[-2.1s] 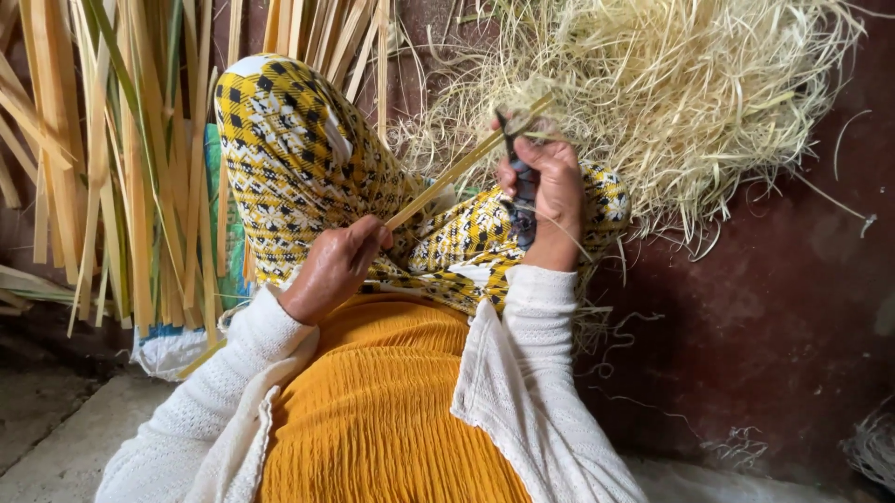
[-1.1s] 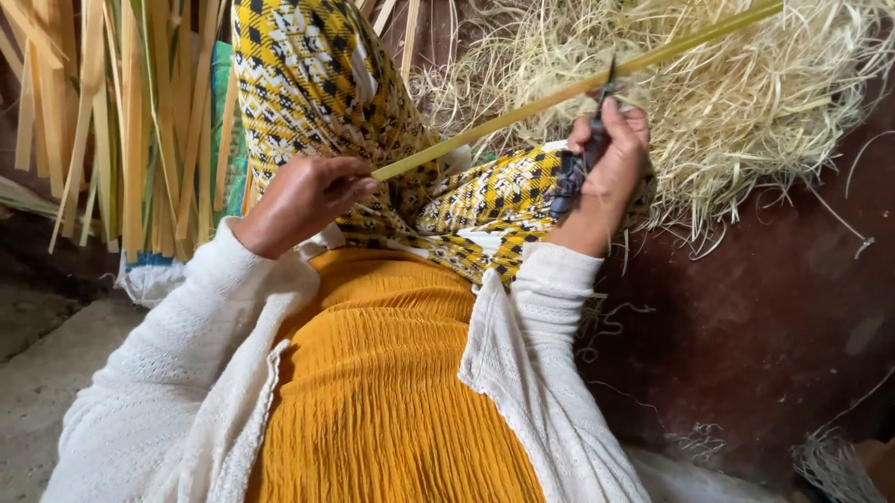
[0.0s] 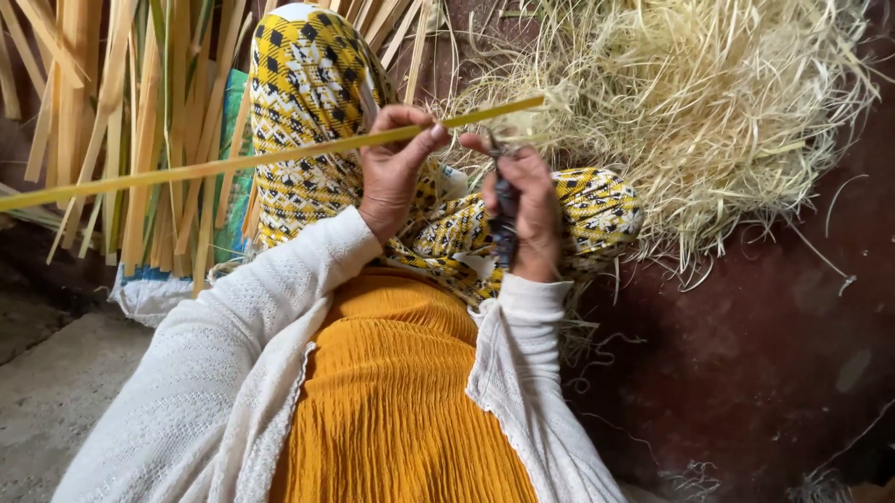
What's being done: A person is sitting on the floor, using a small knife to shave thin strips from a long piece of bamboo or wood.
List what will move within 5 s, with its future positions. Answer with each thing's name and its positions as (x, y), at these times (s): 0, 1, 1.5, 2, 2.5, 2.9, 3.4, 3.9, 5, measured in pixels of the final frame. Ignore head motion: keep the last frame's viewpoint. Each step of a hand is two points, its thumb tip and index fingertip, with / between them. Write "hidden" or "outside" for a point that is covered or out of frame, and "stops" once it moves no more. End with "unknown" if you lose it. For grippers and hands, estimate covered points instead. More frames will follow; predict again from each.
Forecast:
small knife with dark wrapped handle: (503, 200) (497, 196) (495, 193) (522, 183) (566, 180) (677, 188) (475, 178) (507, 175) (576, 142)
yellow-green bamboo strip: (266, 159) (458, 146) (462, 153) (449, 167) (438, 180) (378, 174) (488, 111) (497, 126) (474, 135)
left hand: (440, 125)/(427, 120) (434, 161)/(435, 159) (431, 169)/(436, 169) (410, 187)/(414, 188) (391, 203)/(396, 200) (347, 197)/(354, 201) (435, 149)/(442, 150) (452, 159)/(462, 161) (372, 206)/(390, 204)
right hand: (502, 152)/(488, 147) (497, 158)/(485, 149) (488, 155)/(476, 144) (524, 147)/(520, 130) (571, 145)/(577, 117) (720, 156)/(734, 136) (471, 143)/(460, 143) (504, 146)/(509, 130) (590, 106)/(589, 90)

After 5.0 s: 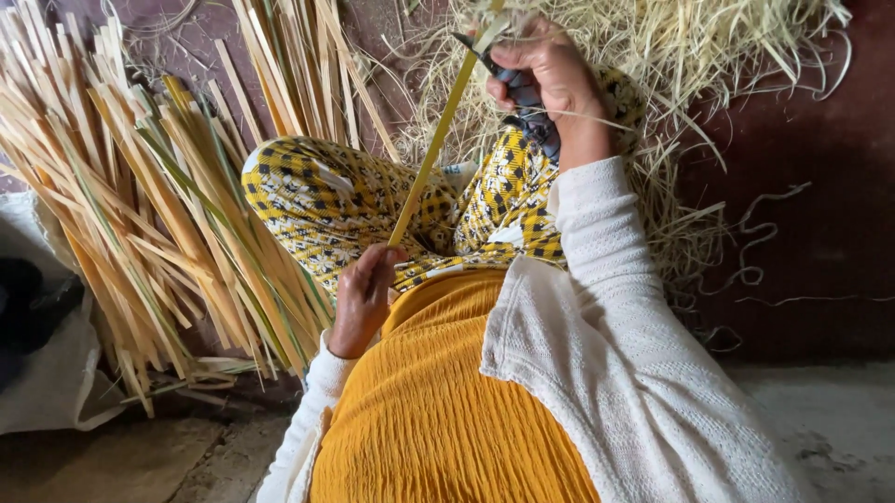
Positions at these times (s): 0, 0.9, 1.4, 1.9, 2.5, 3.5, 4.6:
small knife with dark wrapped handle: (515, 87) (479, 129) (501, 100) (562, 47) (547, 60) (527, 70) (533, 70)
yellow-green bamboo strip: (434, 151) (437, 83) (428, 137) (410, 211) (241, 239) hidden hidden
pale tan bamboo strip: (263, 254) (263, 254) (263, 254) (263, 254) (263, 254) (223, 179) (225, 146)
left hand: (394, 264)/(405, 253) (424, 104)/(444, 114) (412, 190)/(426, 197) (390, 270)/(403, 267) (263, 268)/(254, 263) (299, 205)/(298, 193) (296, 199)/(290, 185)
right hand: (497, 49)/(486, 37) (459, 95)/(468, 94) (486, 62)/(498, 57) outside (544, 7)/(563, 3) (520, 16)/(549, 10) (526, 19)/(554, 15)

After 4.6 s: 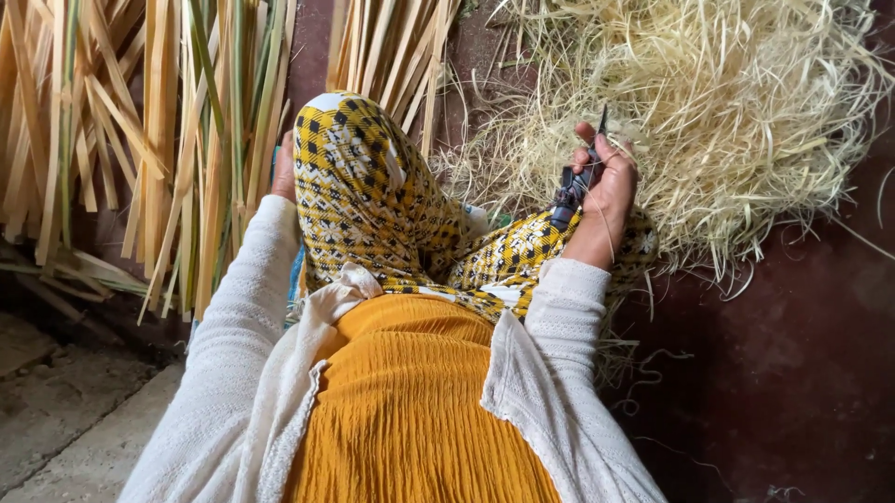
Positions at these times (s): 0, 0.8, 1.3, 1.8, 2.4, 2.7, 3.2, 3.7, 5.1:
small knife with dark wrapped handle: (583, 170) (513, 193) (506, 183) (492, 196) (484, 209) (484, 207) (485, 207) (489, 203) (632, 167)
pale tan bamboo strip: (334, 77) (456, 149) (477, 160) (485, 147) (484, 152) (487, 153) (491, 156) (501, 157) (441, 180)
left hand: (314, 143)/(315, 127) (429, 164)/(443, 157) (431, 189)/(445, 181) (455, 170)/(467, 159) (466, 185)/(473, 156) (471, 182)/(472, 156) (477, 186)/(482, 167) (488, 182)/(480, 167) (411, 207)/(421, 198)
right hand: (602, 133)/(622, 143) (504, 149)/(501, 146) (505, 140)/(510, 141) (486, 165)/(489, 173) (480, 178)/(474, 167) (483, 180)/(481, 170) (478, 180)/(477, 165) (486, 177)/(479, 183) (666, 137)/(671, 109)

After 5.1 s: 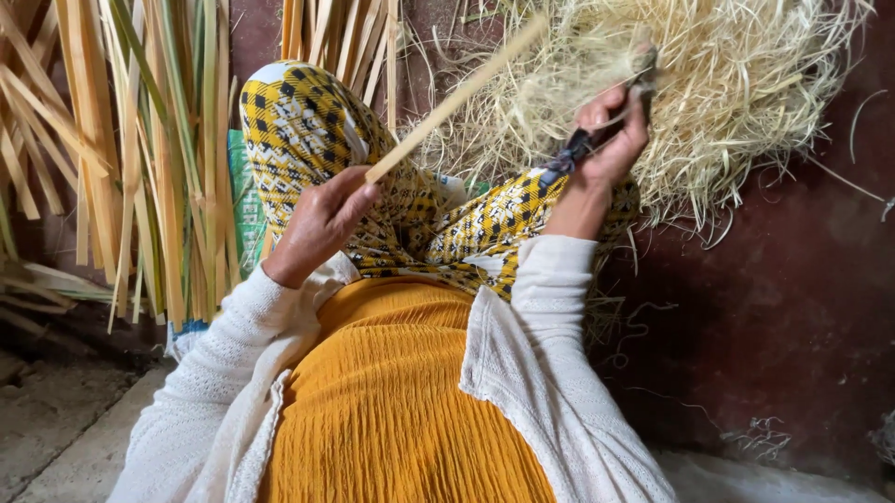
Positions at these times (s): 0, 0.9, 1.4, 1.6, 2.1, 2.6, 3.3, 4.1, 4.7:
small knife with dark wrapped handle: (604, 126) (452, 186) (455, 184) (457, 183) (476, 170) (537, 140) (475, 198) (482, 183) (532, 160)
pale tan bamboo strip: (392, 159) (430, 144) (415, 151) (412, 152) (404, 167) (380, 193) (411, 166) (403, 186) (378, 214)
left hand: (372, 189)/(383, 178) (424, 159)/(429, 141) (425, 157)/(408, 174) (427, 157)/(404, 181) (416, 168)/(390, 198) (394, 194)/(369, 225) (407, 170)/(409, 172) (402, 192)/(402, 193) (384, 218)/(377, 226)
right hand: (638, 90)/(641, 58) (437, 156)/(447, 144) (441, 151)/(441, 166) (443, 154)/(444, 160) (465, 136)/(464, 126) (537, 103)/(536, 85) (462, 161)/(455, 160) (468, 148)/(459, 135) (531, 128)/(526, 97)

